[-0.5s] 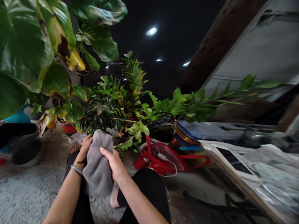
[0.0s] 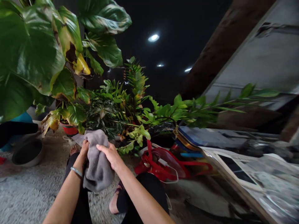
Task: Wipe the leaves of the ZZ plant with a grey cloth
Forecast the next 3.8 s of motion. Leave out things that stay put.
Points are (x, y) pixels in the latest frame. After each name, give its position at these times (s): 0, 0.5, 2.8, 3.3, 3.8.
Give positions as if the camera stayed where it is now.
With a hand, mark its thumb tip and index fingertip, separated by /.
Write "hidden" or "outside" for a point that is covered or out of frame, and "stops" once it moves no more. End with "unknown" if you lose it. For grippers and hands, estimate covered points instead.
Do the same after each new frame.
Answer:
grey cloth: (98, 161) (103, 155) (109, 170) (109, 178) (107, 168)
right hand: (96, 143)/(97, 143) (100, 145)/(100, 143) (107, 157)/(106, 155) (110, 159)/(110, 158) (107, 160)/(108, 158)

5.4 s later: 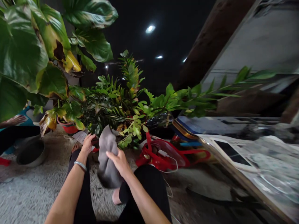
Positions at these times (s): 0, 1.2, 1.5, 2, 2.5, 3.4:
grey cloth: (108, 158) (135, 151) (154, 177) (133, 182) (121, 172) (125, 166)
left hand: (96, 135)/(94, 134) (112, 145)/(112, 142) (109, 144)/(110, 141) (109, 144)/(110, 142) (110, 145)/(110, 143) (98, 139)/(95, 138)
right hand: (108, 151)/(107, 149) (136, 145)/(136, 144) (162, 165)/(163, 166) (135, 174)/(135, 172) (123, 164)/(123, 163) (128, 162)/(128, 160)

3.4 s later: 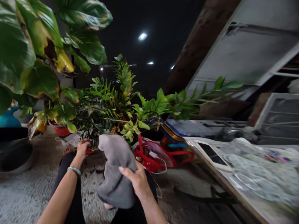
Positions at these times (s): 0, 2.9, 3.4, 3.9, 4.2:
grey cloth: (117, 170) (104, 142) (94, 171) (93, 172) (88, 133)
right hand: (119, 167)/(119, 164) (106, 135)/(108, 134) (93, 154)/(95, 153) (91, 164)/(92, 163) (86, 140)/(89, 138)

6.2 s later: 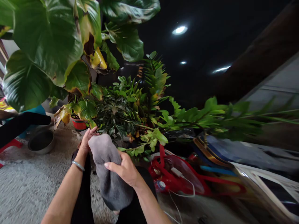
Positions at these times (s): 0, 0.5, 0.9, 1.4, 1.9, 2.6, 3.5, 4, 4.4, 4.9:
grey cloth: (111, 171) (116, 174) (116, 149) (116, 137) (136, 132) (119, 145) (170, 161) (186, 168) (176, 218) (145, 213)
left hand: (91, 127)/(99, 128) (93, 134)/(96, 127) (94, 138)/(94, 136) (99, 136)/(99, 136) (107, 137)/(106, 136) unknown
right hand: (106, 163)/(105, 160) (113, 161)/(114, 160) (117, 148)/(119, 147) (116, 142)/(118, 141) (138, 132)/(139, 132) (121, 140)/(120, 140) (186, 159)/(182, 158) (207, 165)/(202, 162) (176, 195)/(172, 192) (150, 188)/(153, 188)

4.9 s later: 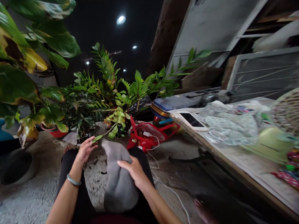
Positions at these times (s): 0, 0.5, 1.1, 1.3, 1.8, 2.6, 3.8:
grey cloth: (120, 177) (115, 154) (117, 139) (124, 173) (107, 160) (103, 169) (94, 156)
left hand: (93, 142)/(94, 137) (93, 142)/(94, 138) (93, 142)/(93, 138) (92, 142)/(93, 138) (92, 143)/(93, 139) (92, 143)/(92, 140) (80, 137)/(81, 133)
right hand: (119, 157)/(122, 156) (115, 143)/(117, 143) (119, 137)/(120, 135) (127, 164)/(129, 160) (108, 155)/(110, 153) (104, 175)/(106, 174) (91, 145)/(93, 142)

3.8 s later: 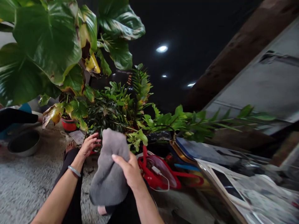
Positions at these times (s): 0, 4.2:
grey cloth: (111, 168) (94, 138)
left hand: (97, 139)/(97, 135) (85, 132)/(85, 133)
right hand: (112, 155)/(113, 152) (94, 138)/(93, 134)

